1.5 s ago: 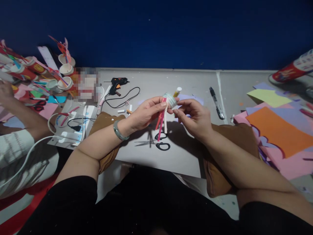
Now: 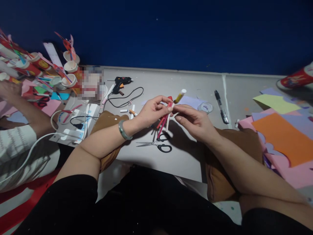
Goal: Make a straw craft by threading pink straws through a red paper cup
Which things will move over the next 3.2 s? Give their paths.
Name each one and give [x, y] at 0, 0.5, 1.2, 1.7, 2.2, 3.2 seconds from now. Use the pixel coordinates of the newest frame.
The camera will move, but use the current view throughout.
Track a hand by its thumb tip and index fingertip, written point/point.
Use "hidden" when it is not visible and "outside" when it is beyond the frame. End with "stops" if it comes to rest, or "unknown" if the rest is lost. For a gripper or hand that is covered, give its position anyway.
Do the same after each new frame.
bundle of pink and white straws: [164, 120] [166, 119] [167, 120] [167, 119] [166, 121] [178, 113]
left hand: [178, 108]/[172, 104] [176, 105]/[164, 106] [174, 111]/[168, 108] [174, 107]/[172, 108] [175, 110]/[171, 107] [180, 120]/[173, 127]
right hand: [174, 117]/[168, 109] [172, 123]/[168, 102] [173, 120]/[170, 100] [176, 113]/[172, 101] [175, 115]/[171, 107] [177, 109]/[176, 114]

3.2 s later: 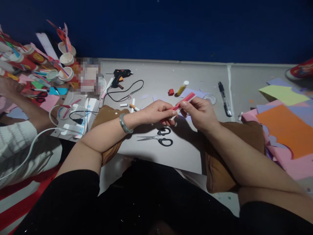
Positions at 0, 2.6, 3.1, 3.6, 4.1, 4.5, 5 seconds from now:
bundle of pink and white straws: [180, 106] [181, 128] [178, 128] stops
red paper cup: hidden hidden [255, 21] [163, 85] [150, 76] stops
left hand: [182, 113]/[174, 120] [175, 120]/[175, 119] [177, 93]/[177, 101] [169, 86]/[167, 80] [163, 84]/[156, 66] stops

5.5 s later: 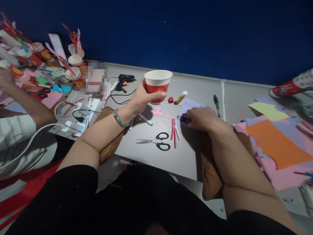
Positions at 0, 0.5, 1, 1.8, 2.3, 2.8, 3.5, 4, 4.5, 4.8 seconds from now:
small purple thread snips: [184, 119] [183, 114] [183, 102] [173, 105] [171, 103] [171, 103] [169, 104] stops
left hand: [167, 94]/[162, 78] [151, 70]/[165, 85] [149, 72]/[164, 86] [158, 80]/[168, 88] [160, 80]/[167, 94] [159, 81]/[168, 93] [160, 79]/[167, 95] [161, 79]/[166, 91] [163, 80]/[166, 86] [166, 80]/[166, 89]
right hand: [188, 123]/[189, 119] [183, 119]/[184, 112] [179, 105]/[175, 98] [166, 109]/[169, 113] [168, 107]/[170, 115] [169, 106]/[171, 115] [168, 108]/[167, 109] [168, 108]/[169, 113] stops

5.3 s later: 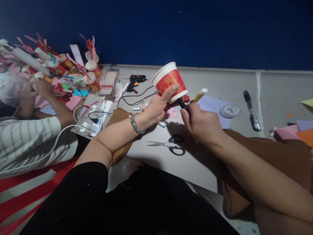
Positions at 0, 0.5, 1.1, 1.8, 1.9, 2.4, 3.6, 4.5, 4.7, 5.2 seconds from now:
red paper cup: [169, 83] [169, 83] [170, 82] [171, 84] [171, 83] [170, 83] [170, 83] [183, 73] [179, 77] [175, 81]
small purple thread snips: [183, 104] [182, 104] [190, 110] [184, 105] [184, 105] [183, 105] [179, 108] [193, 99] [192, 101] [187, 105]
left hand: [178, 78]/[180, 87] [176, 78]/[180, 85] [175, 79]/[181, 85] [175, 80]/[179, 83] [176, 80]/[179, 83] [172, 78]/[178, 85] [175, 82]/[181, 85] [194, 79]/[190, 80] [194, 79]/[192, 83] [184, 78]/[188, 86]
right hand: [179, 110]/[185, 114] [180, 108]/[185, 114] [186, 103]/[186, 116] [182, 107]/[186, 115] [182, 109]/[186, 112] [185, 107]/[185, 112] [179, 111]/[180, 110] [187, 98]/[188, 107] [187, 99]/[189, 108] [184, 107]/[184, 106]

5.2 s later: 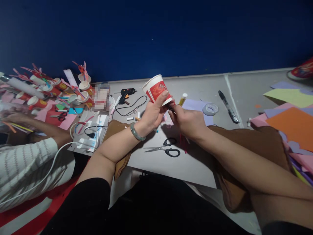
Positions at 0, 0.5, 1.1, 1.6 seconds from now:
red paper cup: [157, 91] [160, 92] [160, 92] [167, 96]
left hand: [164, 89]/[169, 95] [169, 91]/[172, 97] [172, 93]/[171, 96] [180, 102]/[176, 101]
right hand: [170, 112]/[170, 111] [170, 112]/[175, 119] [168, 113]/[172, 116] [172, 110]/[172, 95]

